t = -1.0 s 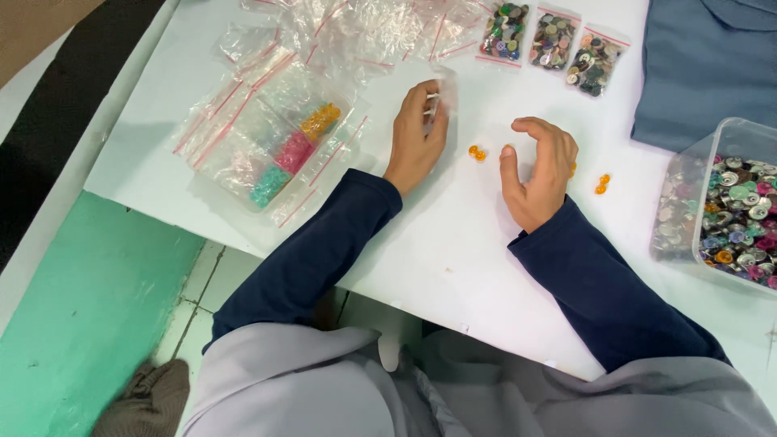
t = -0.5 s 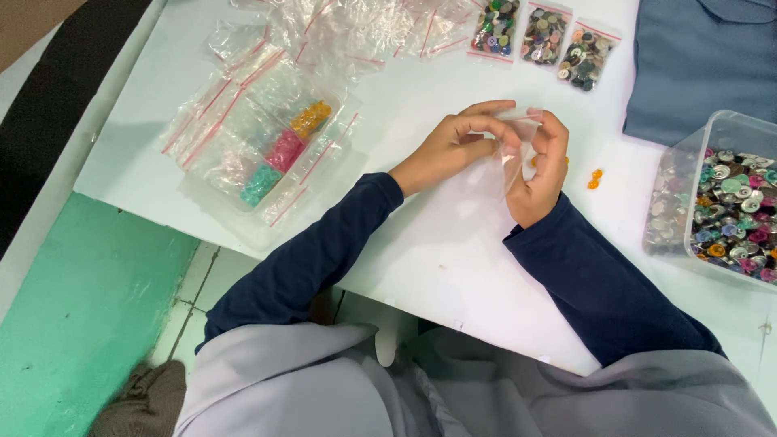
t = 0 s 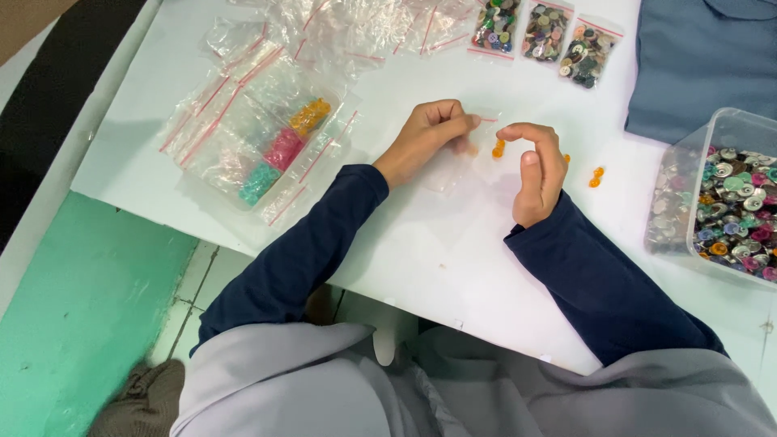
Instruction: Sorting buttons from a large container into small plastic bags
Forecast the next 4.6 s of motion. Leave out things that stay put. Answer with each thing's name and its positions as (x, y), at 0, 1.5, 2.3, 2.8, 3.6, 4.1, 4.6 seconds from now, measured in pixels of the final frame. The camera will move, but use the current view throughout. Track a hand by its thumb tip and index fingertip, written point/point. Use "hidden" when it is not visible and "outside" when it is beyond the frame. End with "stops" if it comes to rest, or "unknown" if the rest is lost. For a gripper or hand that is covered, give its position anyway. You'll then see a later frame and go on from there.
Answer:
small clear zip bag: (456, 151) (454, 163) (454, 157) (453, 154) (447, 145) (439, 132) (453, 147)
orange buttons: (473, 149) (473, 149) (473, 149) (473, 149) (473, 149) (492, 136) (513, 122)
left hand: (477, 120)/(464, 136) (474, 127)/(466, 137) (476, 123)/(489, 137) (474, 116)/(492, 131) (464, 103)/(483, 118) (442, 87)/(467, 93) (477, 125)/(481, 125)
right hand: (536, 152)/(506, 134) (486, 142)/(488, 146) (493, 141)/(487, 147) (496, 142)/(487, 143) (508, 142)/(501, 127) (473, 151)/(464, 153) (517, 126)/(517, 116)

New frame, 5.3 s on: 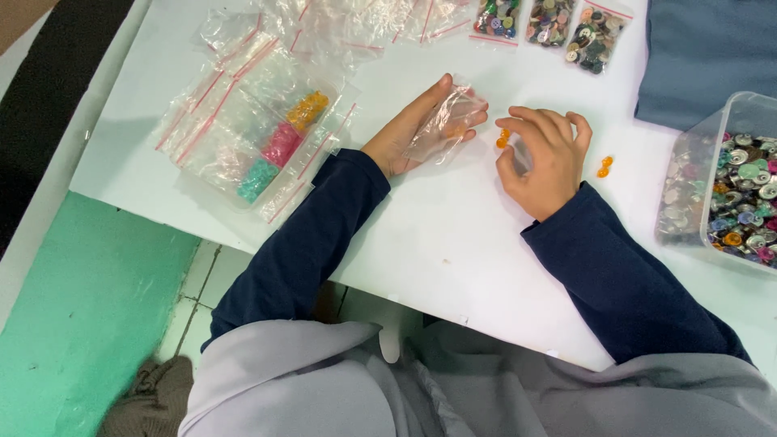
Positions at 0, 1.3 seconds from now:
small clear zip bag: (446, 124) (485, 171)
orange buttons: (503, 138) (535, 147)
left hand: (446, 76)/(472, 93) (517, 140)/(527, 153)
right hand: (509, 150)/(500, 126) (535, 150)/(544, 148)

